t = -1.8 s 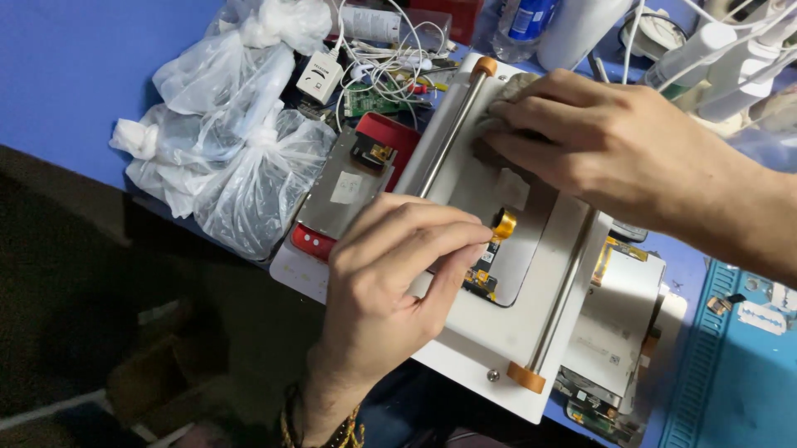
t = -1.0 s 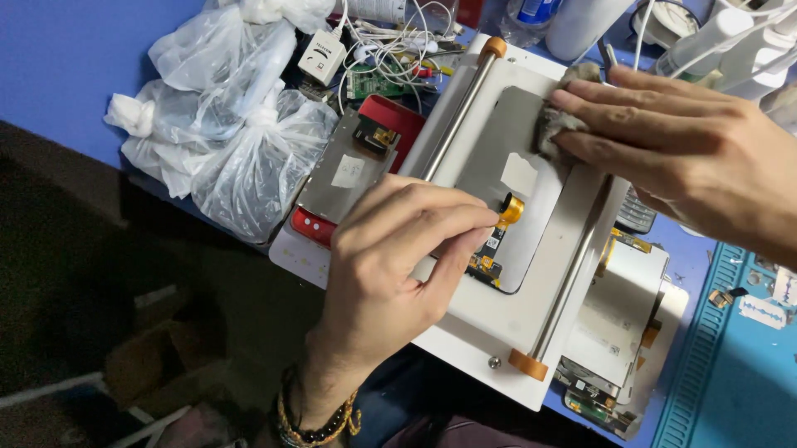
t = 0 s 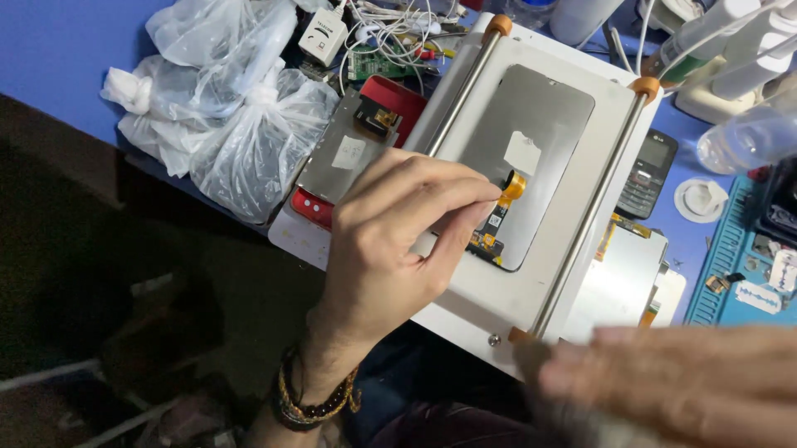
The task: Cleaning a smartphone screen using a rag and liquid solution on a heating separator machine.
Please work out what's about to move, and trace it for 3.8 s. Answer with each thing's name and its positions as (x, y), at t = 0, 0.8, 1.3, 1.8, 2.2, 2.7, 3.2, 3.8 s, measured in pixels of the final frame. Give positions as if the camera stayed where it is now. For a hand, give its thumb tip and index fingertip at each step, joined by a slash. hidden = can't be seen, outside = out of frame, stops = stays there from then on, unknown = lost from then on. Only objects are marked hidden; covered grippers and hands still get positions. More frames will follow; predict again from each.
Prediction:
gray cleaning rag: (554, 392) (630, 119) (571, 145) (539, 199) (576, 131) (573, 112) (535, 212) (598, 128)
right hand: (632, 401)/(593, 372) (633, 156)/(602, 148) (602, 213)/(556, 193) (586, 208)/(541, 210) (609, 199)/(564, 184) (598, 174)/(557, 165) (572, 219)/(543, 219) (624, 152)/(602, 144)

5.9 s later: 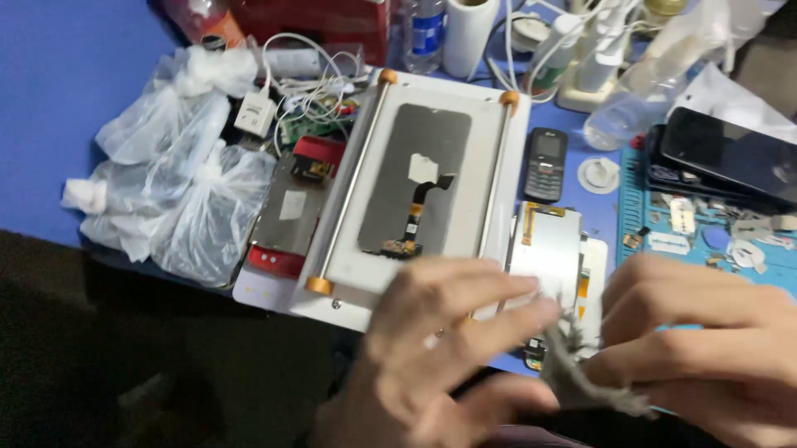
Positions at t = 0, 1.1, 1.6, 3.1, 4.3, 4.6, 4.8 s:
gray cleaning rag: (575, 373) (613, 255) (586, 224) (580, 313) (617, 329) (575, 333) (533, 234)
clear spray bottle: (645, 95) (741, 102) (722, 384) (620, 115) stops
left hand: (542, 354)/(532, 291) (612, 316)/(598, 234) (588, 296)/(593, 269) (577, 327)/(600, 290) (559, 369)/(538, 339) (518, 363)/(498, 346) (431, 288)/(415, 263)
right hand: (749, 396)/(718, 370) (768, 59)/(721, 73) (762, 374)/(677, 343) (578, 321)/(557, 255) (613, 341)/(601, 301) (556, 361)/(562, 326) (522, 243)/(527, 231)

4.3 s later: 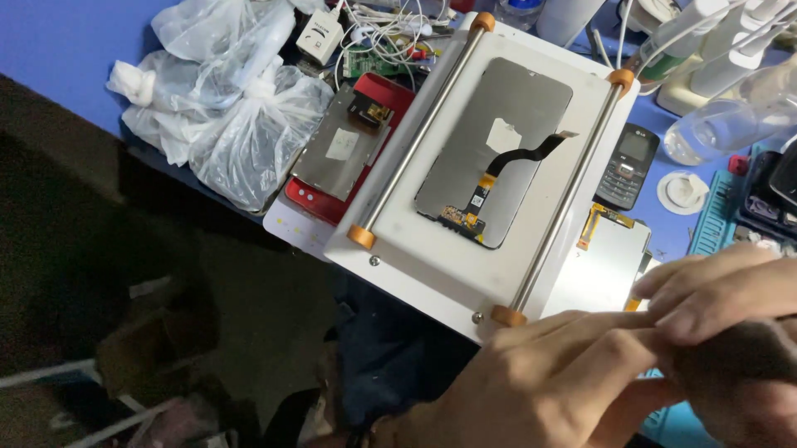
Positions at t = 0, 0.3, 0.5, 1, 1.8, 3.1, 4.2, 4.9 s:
gray cleaning rag: (735, 367) (671, 357) (625, 233) (570, 203) (554, 250) (539, 247) (557, 158) (574, 173)
left hand: (649, 393)/(633, 354) (597, 373)/(576, 348) (513, 264)/(505, 231) (446, 177)/(443, 130) (435, 183)/(449, 138) (441, 182)/(454, 149) (478, 213)/(472, 172) (485, 223)/(480, 177)
right hand: (718, 378)/(702, 328) (624, 379)/(640, 343) (605, 240)/(620, 228) (561, 210)/(542, 206) (552, 256)/(550, 244) (550, 245)/(524, 237) (599, 160)/(559, 149) (608, 164)/(557, 159)

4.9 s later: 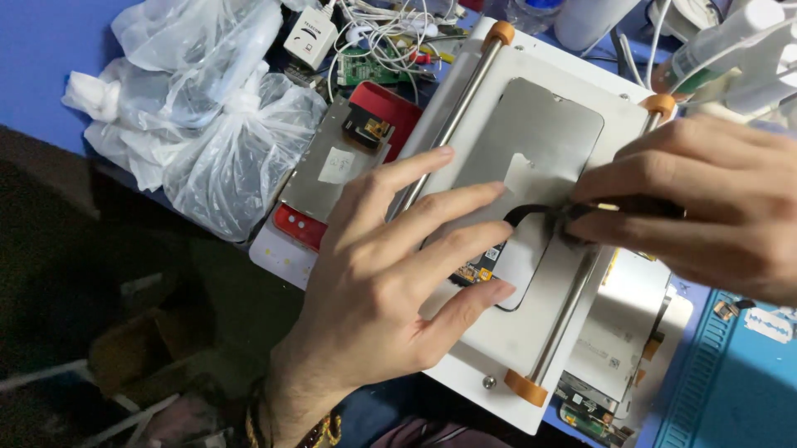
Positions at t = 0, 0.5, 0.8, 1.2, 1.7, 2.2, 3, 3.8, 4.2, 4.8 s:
gray cleaning rag: (604, 214) (656, 95) (621, 144) (660, 102) (639, 119) (616, 190) (646, 113) (653, 107) (700, 98) (651, 131)
right hand: (643, 205)/(586, 200) (662, 142)/(622, 131) (649, 152)/(617, 141) (675, 106)/(639, 105) (653, 141)/(621, 133) (635, 190)/(594, 182) (663, 149)/(616, 132) (680, 141)/(624, 115) (675, 145)/(656, 121) (677, 160)/(623, 153)

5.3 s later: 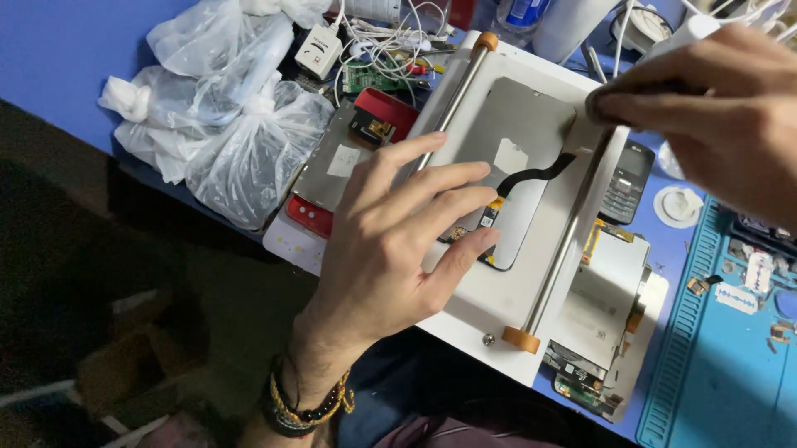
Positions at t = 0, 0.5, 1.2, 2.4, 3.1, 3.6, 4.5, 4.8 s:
gray cleaning rag: (616, 102) (592, 130) (625, 303) (573, 182) (576, 166) (649, 101) (700, 174) (701, 300)
left hand: (492, 236)/(488, 197) (485, 230)/(482, 201) (482, 229)/(477, 203) (482, 212)/(492, 169) (494, 222)/(506, 181) (508, 232)/(514, 190) (514, 241)/(520, 195) (509, 243)/(531, 209)
right hand: (625, 132)/(585, 127) (611, 154)/(584, 142) (638, 283)/(603, 283) (623, 215)/(574, 193) (654, 182)/(603, 151) (675, 129)/(613, 107) (739, 189)/(690, 172) (750, 308)/(708, 276)

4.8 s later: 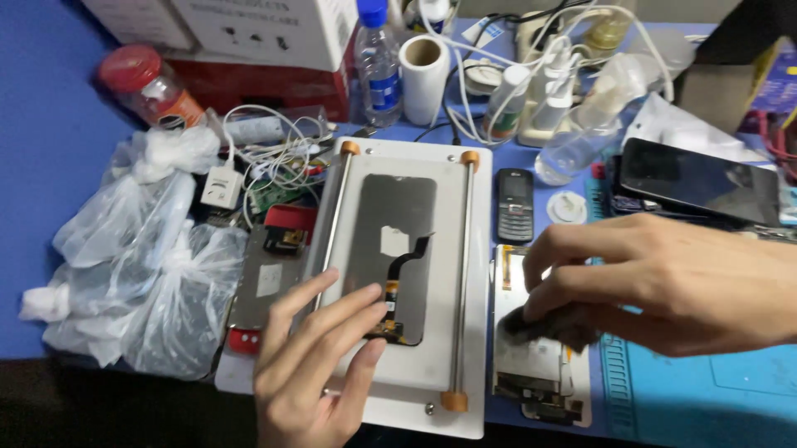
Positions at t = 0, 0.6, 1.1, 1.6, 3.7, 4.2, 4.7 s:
gray cleaning rag: (542, 327) (514, 331) (477, 305) (485, 264) (466, 300) (487, 335) (467, 333)
clear spray bottle: (588, 134) (588, 134) (588, 134) (580, 127) (561, 149) stops
left hand: (377, 338)/(378, 308) (501, 357)/(479, 335) (444, 320)/(427, 262) (482, 297)/(479, 223) (459, 278)/(472, 259) (465, 333)/(466, 297) (422, 299)/(407, 245)
right hand: (577, 322)/(539, 306) (570, 321)/(552, 286) (604, 110)/(677, 14) (576, 119)/(584, 91) (597, 121)/(634, 54) (531, 316)/(510, 284) (495, 319)/(486, 308)

